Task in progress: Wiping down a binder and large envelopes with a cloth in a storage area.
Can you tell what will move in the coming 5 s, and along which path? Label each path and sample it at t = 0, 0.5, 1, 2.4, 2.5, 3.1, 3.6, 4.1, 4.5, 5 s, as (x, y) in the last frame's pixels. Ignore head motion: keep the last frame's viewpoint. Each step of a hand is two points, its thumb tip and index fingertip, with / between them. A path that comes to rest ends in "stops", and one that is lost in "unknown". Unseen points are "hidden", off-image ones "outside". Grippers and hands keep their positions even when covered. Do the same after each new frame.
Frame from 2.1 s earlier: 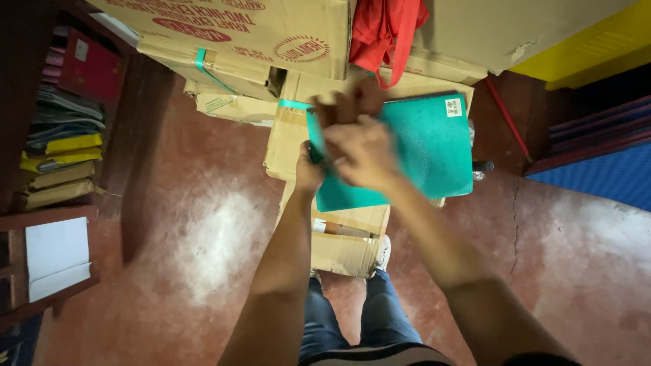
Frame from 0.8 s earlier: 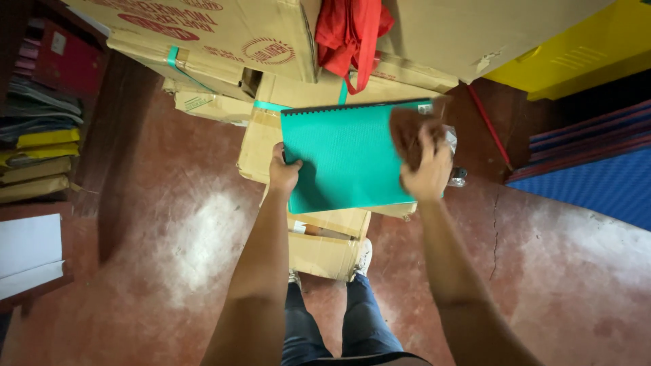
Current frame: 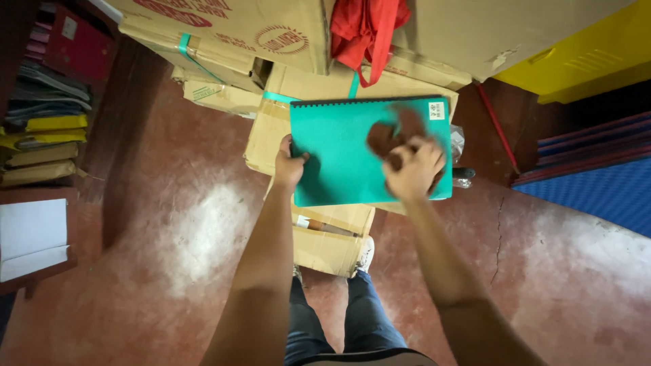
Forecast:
teal spiral binder: (370, 151) (375, 148) (373, 151) (362, 143) (365, 145) (371, 145) (379, 150) (385, 147) (377, 139) (377, 137)
brown cloth: (404, 140) (324, 144) (440, 146) (407, 140) (408, 138) (414, 143) (398, 164) (384, 186) (403, 189) (422, 189)
left hand: (309, 156)/(296, 136) (288, 138)/(290, 131) (331, 158)/(302, 136) (326, 188)/(317, 200) (329, 192)/(322, 206) (377, 194)/(378, 158) (364, 199)/(362, 158) (349, 187)/(359, 162) (371, 195)/(362, 152) (388, 212)/(385, 175)
right hand: (386, 160)/(393, 156) (309, 175)/(303, 161) (422, 158)/(427, 147) (390, 161)/(382, 147) (393, 160)/(384, 147) (398, 163)/(390, 145) (376, 180)/(378, 162) (370, 202)/(410, 173) (391, 198)/(420, 172) (425, 182)/(451, 167)

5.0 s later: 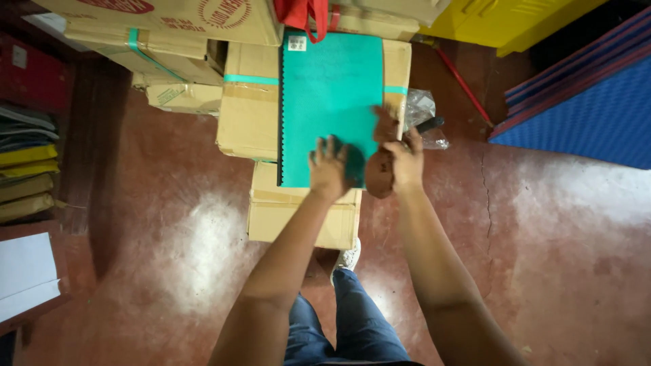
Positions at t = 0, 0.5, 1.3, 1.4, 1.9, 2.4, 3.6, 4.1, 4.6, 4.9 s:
teal spiral binder: (331, 110) (330, 111) (322, 107) (322, 108) (321, 111) (313, 110) (322, 109) (320, 108) (330, 114) (326, 117)
brown cloth: (384, 153) (403, 145) (295, 157) (293, 137) (297, 145) (291, 119) (413, 120) (275, 109) (257, 72) (312, 40)
left hand: (356, 182)/(347, 146) (346, 173)/(346, 165) (311, 161)/(301, 136) (316, 170)/(306, 146) (287, 170)/(278, 158) (255, 177)/(261, 178) (312, 187)/(318, 163) (287, 173)/(266, 152) (309, 161)/(300, 135) (295, 161)/(293, 139)
right hand: (384, 144)/(408, 126) (426, 142)/(430, 124) (324, 132)/(324, 122) (323, 104)/(329, 88) (324, 177)/(309, 159) (295, 155)/(299, 145) (428, 119)/(431, 99) (308, 156)/(297, 138) (299, 125)/(291, 122) (353, 87)/(341, 71)

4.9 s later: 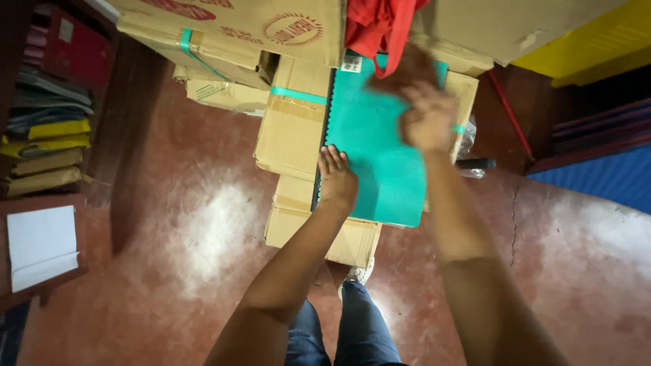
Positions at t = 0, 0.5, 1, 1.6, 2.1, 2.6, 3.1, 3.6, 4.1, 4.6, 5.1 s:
teal spiral binder: (379, 137) (377, 142) (378, 136) (380, 135) (382, 159) (377, 136) (462, 188) (588, 139) (570, 137) hidden hidden
brown cloth: (409, 81) (351, 137) (426, 127) (455, 151) (453, 142) (487, 116) stops
left hand: (342, 178)/(341, 155) (354, 183)/(339, 157) (338, 179)/(340, 155) (350, 165)/(318, 147) (363, 184)/(346, 164) (341, 187)/(336, 158) (393, 227)/(419, 202) (403, 169)/(329, 132) (396, 112)/(309, 75) unknown
right hand: (413, 110)/(403, 93) (361, 155)/(344, 146) (434, 149)/(418, 148) (434, 160)/(450, 136) (437, 142)/(451, 130) (421, 145)/(442, 114) (563, 195)/(596, 169) outside (597, 193)/outside unknown

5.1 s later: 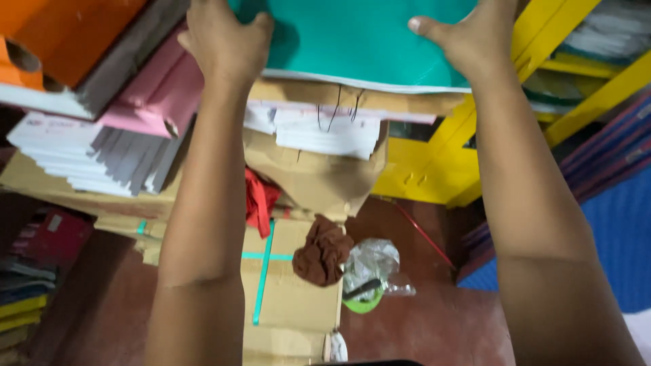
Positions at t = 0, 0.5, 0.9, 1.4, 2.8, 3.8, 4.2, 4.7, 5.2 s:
teal spiral binder: (356, 28) (347, 15) (351, 20) (351, 20) hidden hidden hidden hidden hidden
brown cloth: (322, 252) (322, 252) (322, 252) (322, 252) (323, 266) outside outside outside outside
left hand: (260, 20)/outside (289, 8)/outside (344, 42)/outside (351, 99)/(325, 50) (257, 327)/(236, 295) outside outside outside outside
right hand: (420, 19)/outside (345, 27)/outside (352, 45)/(366, 2) (353, 107)/(369, 59) (309, 297)/(307, 274) outside/(146, 352) outside outside outside

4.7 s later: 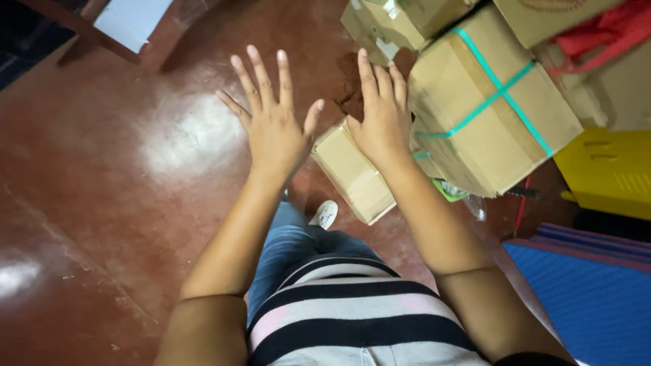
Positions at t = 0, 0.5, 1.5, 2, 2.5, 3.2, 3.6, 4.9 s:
brown cloth: (368, 86) outside (191, 38) (199, 55) (224, 65) (203, 28) (202, 21) (219, 66)
tan expanding envelope with string: (147, 42) (147, 42) (147, 42) (147, 42) (147, 42) (147, 42) (147, 42) (160, 56)
left hand: (323, 102)/(281, 55) (212, 15)/outside (166, 92)/(86, 53) (230, 110)/(168, 85) (242, 83)/(203, 62) (213, 48)/(183, 32) (207, 51)/(184, 29) (229, 80)/(204, 88)
right hand: (351, 119)/(363, 55) (258, 43)/outside (234, 82)/(194, 18) (250, 93)/(208, 43) (249, 77)/(214, 42) (218, 51)/(183, 29) (189, 31)/(178, 15) (243, 78)/(231, 56)

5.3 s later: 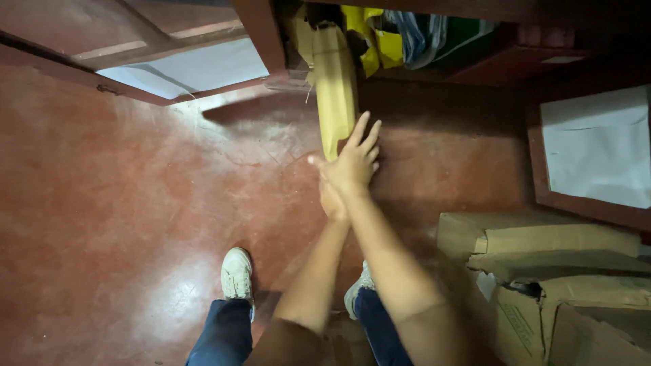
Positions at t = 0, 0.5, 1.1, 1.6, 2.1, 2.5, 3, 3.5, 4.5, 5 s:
brown cloth: (356, 150) (380, 167) (393, 189) (432, 215) (544, 307) outside outside outside outside outside
tan expanding envelope with string: (337, 107) (370, 143) (381, 188) (449, 263) outside outside outside outside outside outside
left hand: (343, 163)/(326, 167) (359, 169)/(359, 154) (357, 176)/(362, 170) (363, 224)/(378, 196) (430, 266)/(468, 240) (478, 332)/(516, 312) outside outside outside outside
right hand: (313, 159)/(369, 112) (355, 185)/(383, 154) (371, 213)/(381, 180) (408, 252)/(409, 205) (495, 340)/(517, 277) outside outside outside outside outside

